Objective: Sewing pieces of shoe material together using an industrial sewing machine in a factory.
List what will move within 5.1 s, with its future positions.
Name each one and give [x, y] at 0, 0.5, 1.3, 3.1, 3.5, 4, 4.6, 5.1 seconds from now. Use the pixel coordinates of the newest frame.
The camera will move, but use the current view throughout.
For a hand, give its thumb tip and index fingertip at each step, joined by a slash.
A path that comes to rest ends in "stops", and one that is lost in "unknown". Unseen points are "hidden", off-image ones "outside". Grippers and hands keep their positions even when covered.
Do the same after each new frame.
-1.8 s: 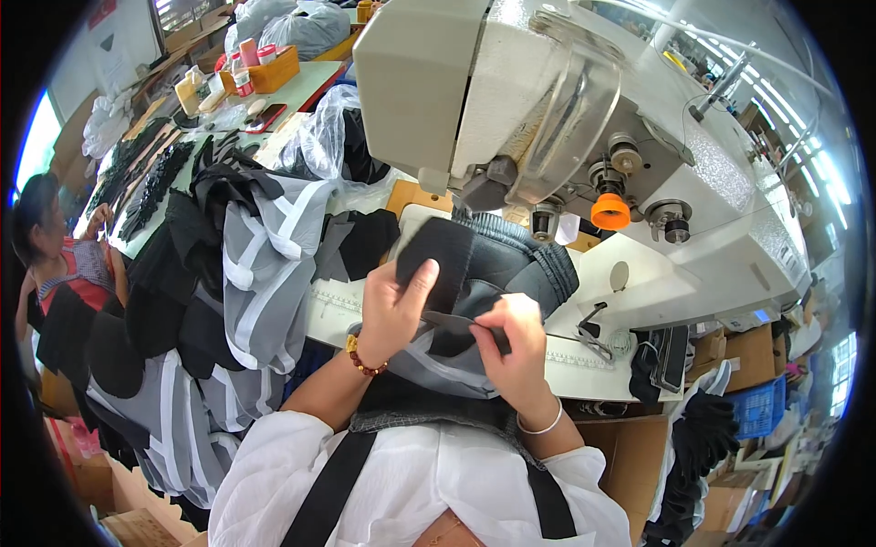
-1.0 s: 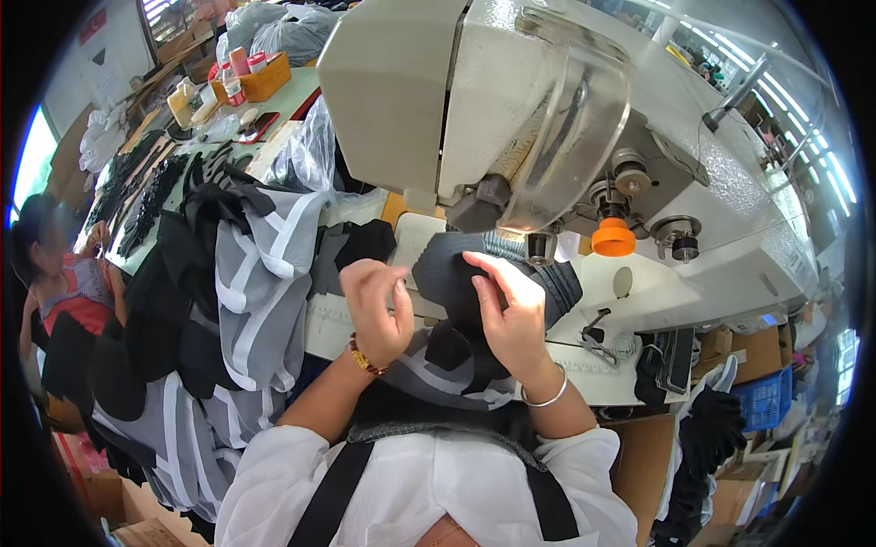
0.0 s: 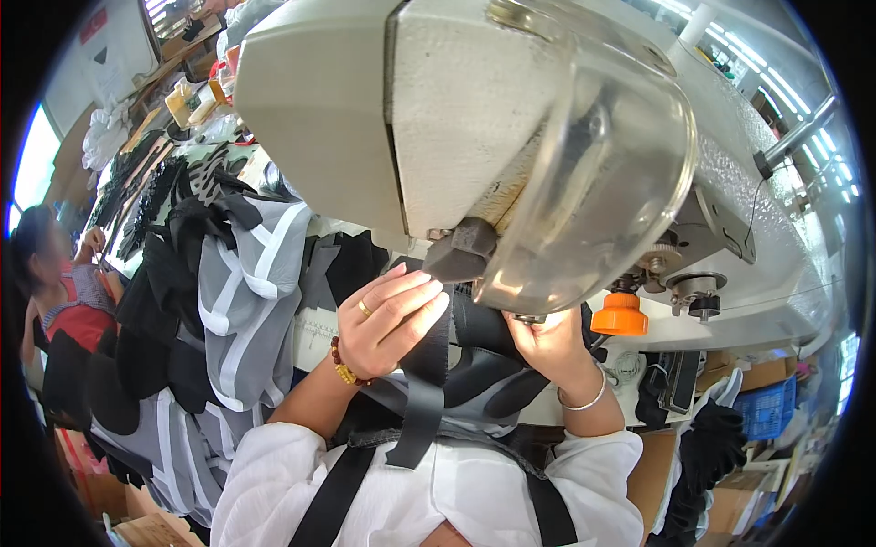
black and grey shoe upper: [476, 366] [480, 374] [481, 366] [470, 378] [470, 378] [467, 379] [462, 377] [464, 371]
grey fabric strip: [426, 376] [435, 377] [448, 374] [447, 323] [458, 325] [451, 333] [455, 322] [455, 312]
left hand: [430, 313]/[439, 298] [431, 312]/[442, 293] [432, 310]/[448, 285] [428, 302]/[445, 283] [438, 299]/[453, 282] [435, 296]/[446, 282] [428, 292]/[439, 276] [428, 290]/[442, 272]
right hand: [499, 319]/[505, 299] [495, 315]/[491, 299] [489, 313]/[487, 287] [476, 306]/[481, 290] [491, 306]/[497, 300] [491, 305]/[487, 284] [497, 300]/[491, 280] [497, 294]/[493, 275]

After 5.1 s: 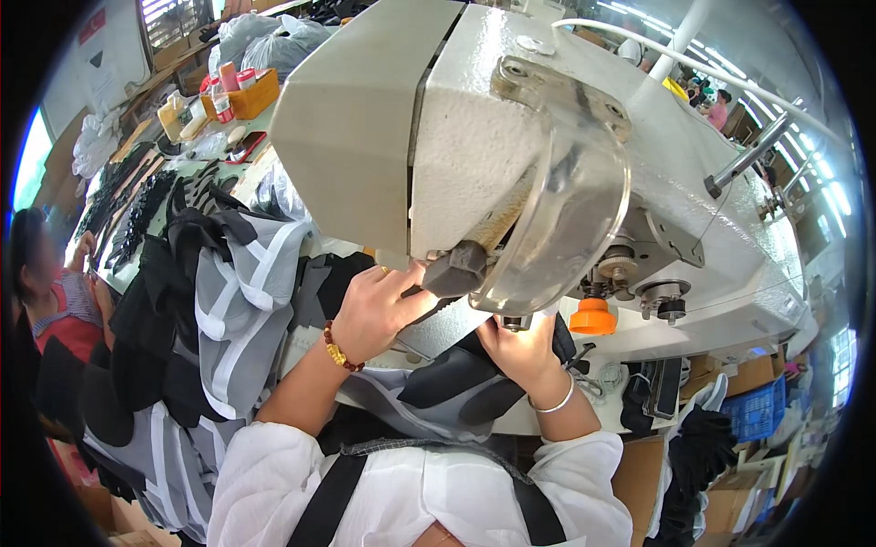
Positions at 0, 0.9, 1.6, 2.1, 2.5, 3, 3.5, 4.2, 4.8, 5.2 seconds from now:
black and grey shoe upper: [452, 383] [444, 395] [453, 376] [451, 382] [458, 367] [446, 364] [445, 357] [433, 352] [427, 351] [436, 342]
grey fabric strip: [441, 328] [394, 363] [404, 373] [420, 375] [426, 358] [405, 356] [415, 353] [405, 355] [404, 365] [409, 349]
left hand: [415, 308]/[428, 291] [410, 328]/[428, 298] [415, 331]/[435, 306] [421, 335]/[434, 314] [425, 307]/[436, 289] [417, 324]/[429, 307] [416, 315]/[430, 300] [422, 317]/[425, 301] [413, 326]/[424, 310] [415, 298]/[425, 286]
right hand: [480, 311]/[476, 293] [444, 342]/[454, 314] [475, 310]/[472, 301] [475, 316]/[472, 306] [490, 296]/[491, 283] [481, 327]/[482, 325] [471, 308]/[473, 302] [456, 367]/[445, 316] [452, 366]/[454, 304] [459, 333]/[460, 293]

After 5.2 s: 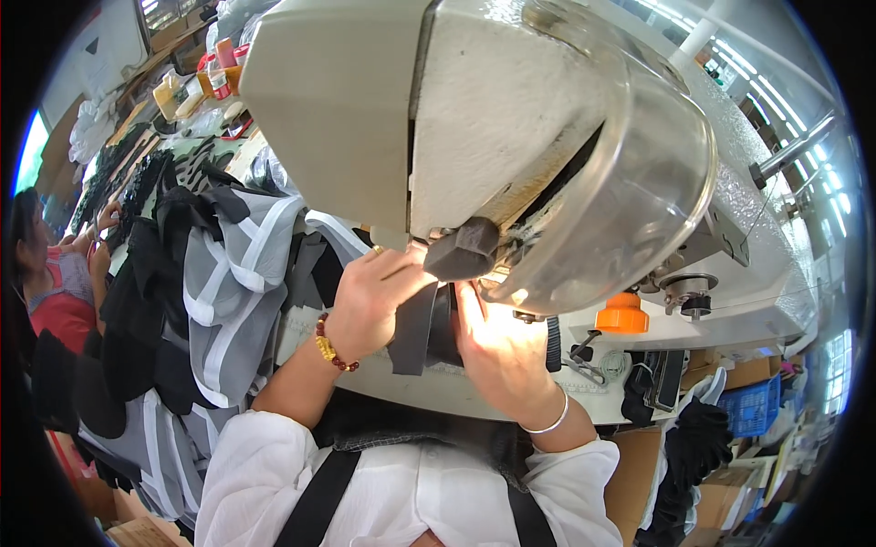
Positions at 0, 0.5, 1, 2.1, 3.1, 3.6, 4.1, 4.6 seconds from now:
black and grey shoe upper: [441, 325] [436, 311] [453, 318] [404, 305] [345, 270] [434, 313] [437, 323] [442, 333]
grey fabric strip: [412, 332] [368, 289] [373, 290] [423, 340] [431, 331] [378, 304] [391, 300] [406, 306]
left hand: [420, 278]/[431, 265] [424, 280]/[414, 275] [429, 276]/[414, 279] [425, 303]/[440, 277] [428, 296]/[439, 273] [417, 278]/[421, 269] [425, 267]/[426, 259] [435, 265]/[442, 272]
right hand: [465, 316]/[468, 274] [440, 360]/[456, 305] [474, 327]/[483, 295] [450, 323]/[451, 305] [465, 315]/[459, 283] [473, 325]/[457, 284] [472, 332]/[457, 284] [485, 327]/[463, 278]

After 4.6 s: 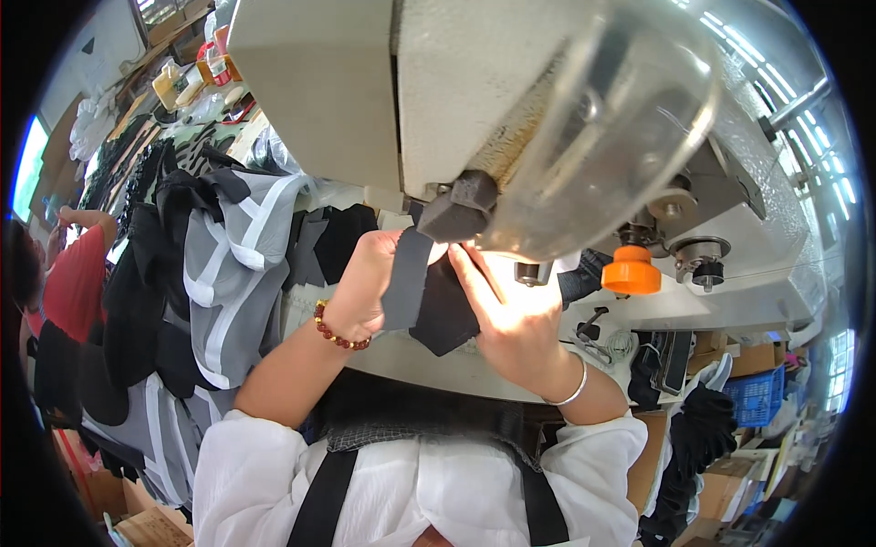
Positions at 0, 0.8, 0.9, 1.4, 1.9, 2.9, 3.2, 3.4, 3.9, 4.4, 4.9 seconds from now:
black and grey shoe upper: [443, 308] [435, 312] [445, 310] [452, 311] [448, 310] [456, 297] [463, 294] [473, 299] [457, 297] [473, 320] [468, 310]
grey fabric strip: [407, 280] [405, 284] [424, 288] [425, 306] [409, 301] [439, 312] [448, 313] [458, 312] [402, 286] [437, 322] [425, 309]
left hand: [435, 237]/[443, 245] [401, 239]/[406, 210] [404, 240]/[421, 215] [405, 254]/[427, 241] [413, 260]/[426, 248] [421, 264]/[435, 257] [426, 261]/[435, 255] [433, 271]/[442, 258] [413, 256]/[423, 235] [426, 283]/[440, 276] [418, 275]/[436, 259]
right hand: [487, 302]/[465, 250] [472, 299]/[461, 256] [473, 297]/[464, 253] [479, 302]/[454, 249] [492, 301]/[460, 251] [496, 283]/[467, 243] [512, 281]/[473, 243] [505, 278]/[462, 248] [511, 278]/[476, 256] [497, 290]/[498, 285] [494, 276]/[500, 264]

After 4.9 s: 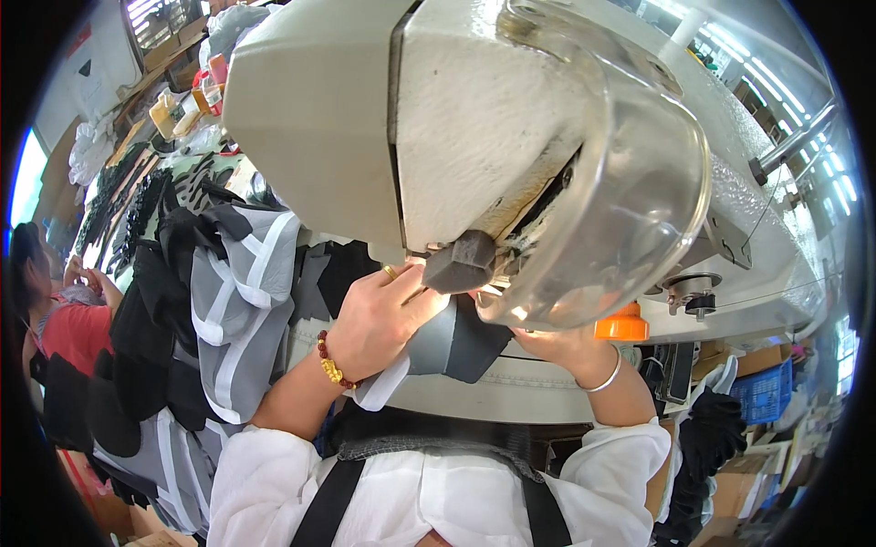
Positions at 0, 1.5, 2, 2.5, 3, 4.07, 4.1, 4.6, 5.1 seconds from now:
black and grey shoe upper: [472, 342] [471, 325] [469, 318] [464, 319] [469, 325] [467, 288] [460, 287] [458, 305] [445, 336]
grey fabric strip: [431, 342] [438, 333] [430, 324] [421, 316] [434, 307] [444, 283] [439, 286] [424, 316] [414, 317]
left hand: [423, 309]/[439, 293] [431, 300]/[447, 284] [426, 294]/[446, 272] [426, 288]/[445, 272] [435, 337]/[436, 311] [493, 335]/[492, 310] [477, 343]/[476, 319] [428, 295]/[441, 277] [425, 297]/[439, 282]
right hand: [496, 307]/[502, 296] [504, 298]/[494, 284] [510, 289]/[475, 268] [499, 291]/[490, 279] [476, 309]/[443, 278] [469, 319]/[448, 287] [473, 321]/[451, 289] [480, 311]/[467, 304] [461, 336]/[457, 329]

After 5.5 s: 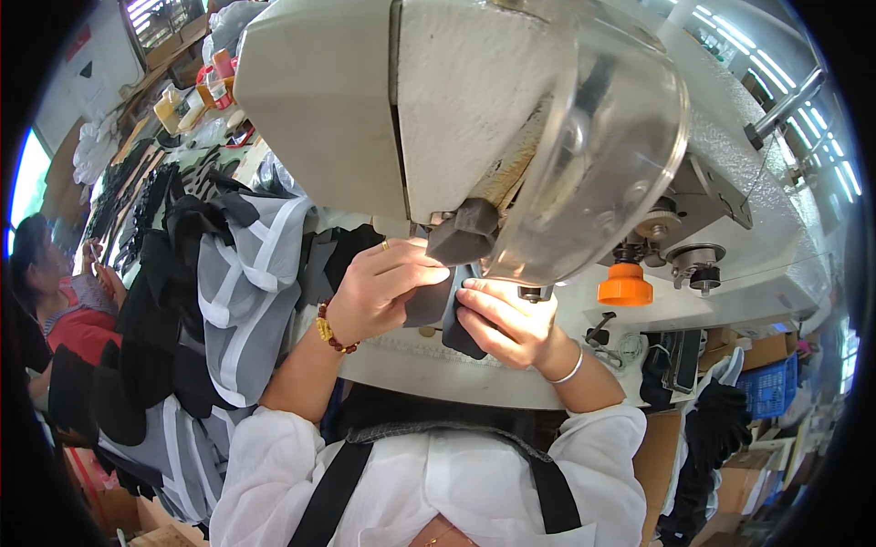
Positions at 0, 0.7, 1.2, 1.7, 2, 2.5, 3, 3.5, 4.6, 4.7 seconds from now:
black and grey shoe upper: [458, 325] [461, 334] [478, 295] [478, 296] [481, 296] [479, 285] [480, 279] [467, 292] [474, 289] [483, 291]
grey fabric strip: [428, 304] [434, 323] [438, 321] [441, 322] [445, 311] [445, 300] [445, 283] [440, 284] [435, 248] [440, 247]
left hand: [420, 282]/[441, 271] [431, 302]/[444, 289] [435, 304]/[441, 293] [437, 299]/[440, 294] [441, 293]/[442, 289] [435, 287]/[442, 276] [426, 287]/[438, 273] [430, 275]/[445, 264] [435, 294]/[439, 285] [439, 296]/[445, 289]
right hand: [475, 329]/[470, 314] [474, 328]/[467, 317] [506, 287]/[500, 266] [511, 269]/[500, 256] [555, 259]/[527, 251] [546, 255]/[528, 244] [518, 260]/[499, 247] [477, 292]/[466, 288] [498, 281]/[487, 272] [518, 276]/[524, 263]

